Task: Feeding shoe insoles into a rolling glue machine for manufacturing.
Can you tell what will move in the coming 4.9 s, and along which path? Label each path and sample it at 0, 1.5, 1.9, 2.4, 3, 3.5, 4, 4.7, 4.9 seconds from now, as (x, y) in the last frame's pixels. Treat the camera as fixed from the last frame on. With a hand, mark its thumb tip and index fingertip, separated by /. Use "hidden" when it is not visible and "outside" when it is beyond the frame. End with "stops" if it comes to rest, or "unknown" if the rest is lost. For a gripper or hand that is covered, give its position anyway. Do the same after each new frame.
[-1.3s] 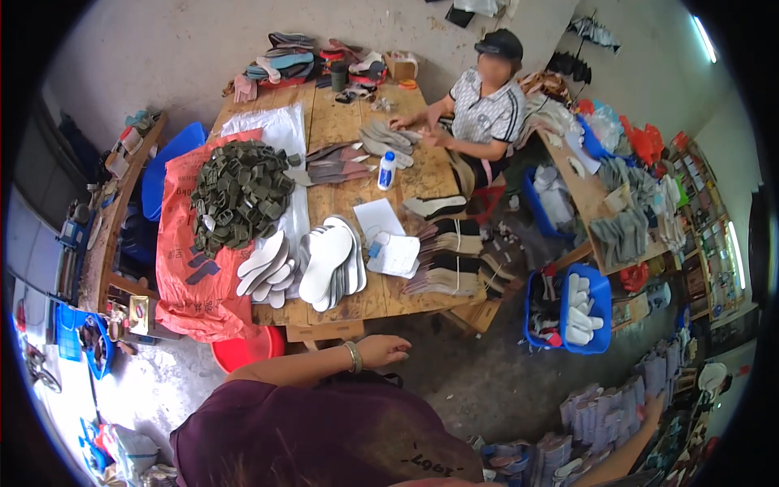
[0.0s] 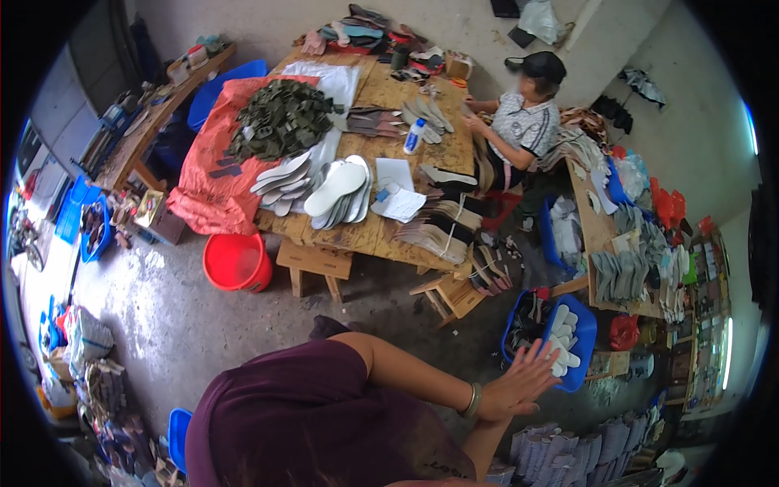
left hand: (542, 400)/(558, 364) (326, 295)/(326, 290) (323, 290)/(322, 287) (314, 285)/(308, 287) (319, 293)/(317, 290) (321, 288)/(321, 289) (327, 293)/(323, 293) (302, 304)/(298, 305) (304, 301)/(302, 302)
right hand: (549, 399)/(543, 364) (477, 282)/(495, 271) (428, 342)/(428, 325) (414, 409)/(418, 402) (407, 381)/(413, 377) (405, 386)/(408, 382) (437, 395)/(444, 387) (561, 394)/(568, 384) (462, 391)/(470, 380)

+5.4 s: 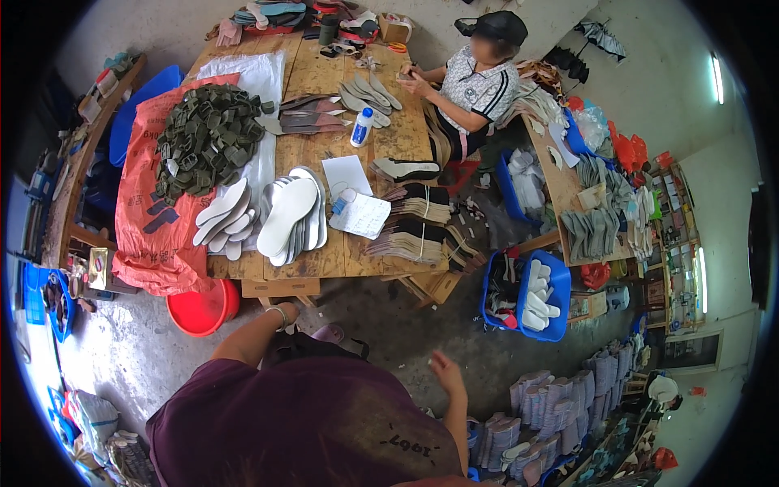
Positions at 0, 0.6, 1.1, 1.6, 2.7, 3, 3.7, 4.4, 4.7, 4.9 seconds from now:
left hand: (294, 318)/(293, 317) (288, 334)/(289, 332) (308, 323)/(308, 321) (327, 331)/(324, 329) (429, 344)/(423, 350) (513, 346)/(509, 330) (589, 379)/(595, 368) (611, 407)/(621, 403) (602, 360)/(604, 349) (608, 316)/(607, 325)
right hand: (429, 361)/(432, 350) (413, 378)/(413, 371) (423, 410)/(419, 406) (439, 410)/(436, 405) (434, 442)/(433, 437) (507, 388)/(503, 375) (596, 375)/(592, 362) (610, 383)/(606, 370) (627, 362)/(619, 349) (612, 341)/(619, 329)

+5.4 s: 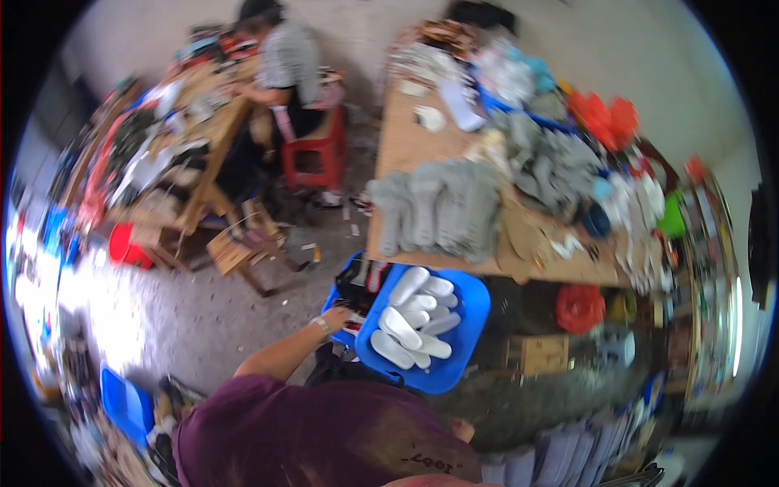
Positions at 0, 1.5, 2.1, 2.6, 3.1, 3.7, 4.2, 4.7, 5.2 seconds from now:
left hand: (350, 325)/(351, 315) (615, 322)/(607, 306) (522, 279)/(532, 279) (443, 406)/(434, 412) (455, 384)/(442, 387) (459, 381)/(447, 385) stops
right hand: (453, 419)/(455, 420) (600, 328)/(583, 317) (583, 298)/(571, 272) (548, 323)/(550, 322) (545, 318)/(544, 321) (544, 319)/(545, 319) (546, 318)/(543, 317) (550, 311)/(542, 304) (549, 311)/(544, 309)

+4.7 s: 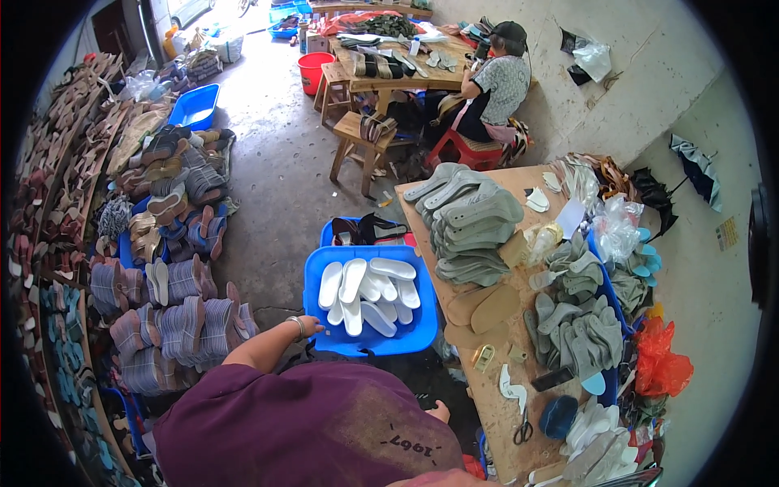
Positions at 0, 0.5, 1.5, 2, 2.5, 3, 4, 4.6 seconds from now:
left hand: (324, 330)/(317, 323) (322, 336)/(315, 329) (418, 321)/(414, 328) (443, 335)/(444, 343) (489, 337)/(486, 344) (481, 362)/(475, 366) (370, 297)/(382, 304) (384, 294)/(406, 295)
right hand: (435, 409)/(438, 398) (435, 414)/(434, 408) (409, 355)/(421, 328) (434, 367)/(457, 342) (472, 379)/(507, 356) (547, 382)/(566, 351) (420, 371)/(420, 370) (413, 391)/(419, 381)

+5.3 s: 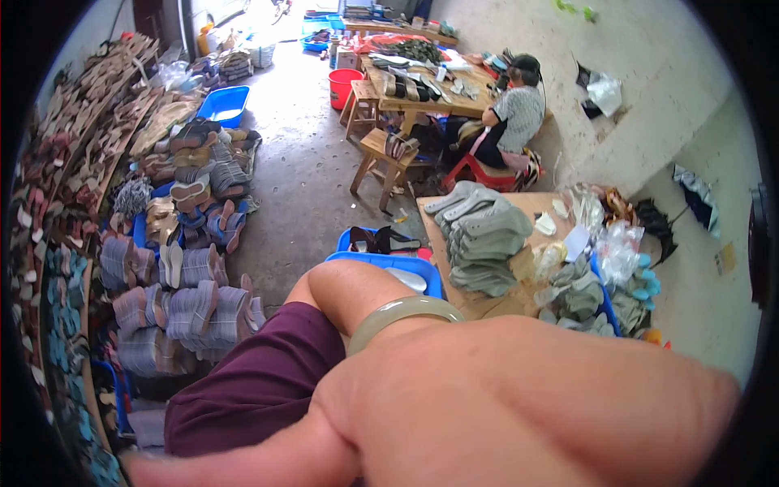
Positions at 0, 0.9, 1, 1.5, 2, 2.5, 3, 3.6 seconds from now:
left hand: outside (338, 469)/outside (329, 407)/(384, 445) (429, 133)/(442, 132) (366, 278)/(364, 282) (357, 327)/(352, 323) (343, 334)/(338, 333) (333, 344)/(326, 343)
right hand: (412, 406)/(415, 402) (408, 418)/(414, 414) (410, 422)/(413, 418) (617, 277)/(612, 261) (439, 376)/(434, 378) (425, 398)/(422, 398) (418, 403)/(416, 402) (403, 407)/(401, 409)

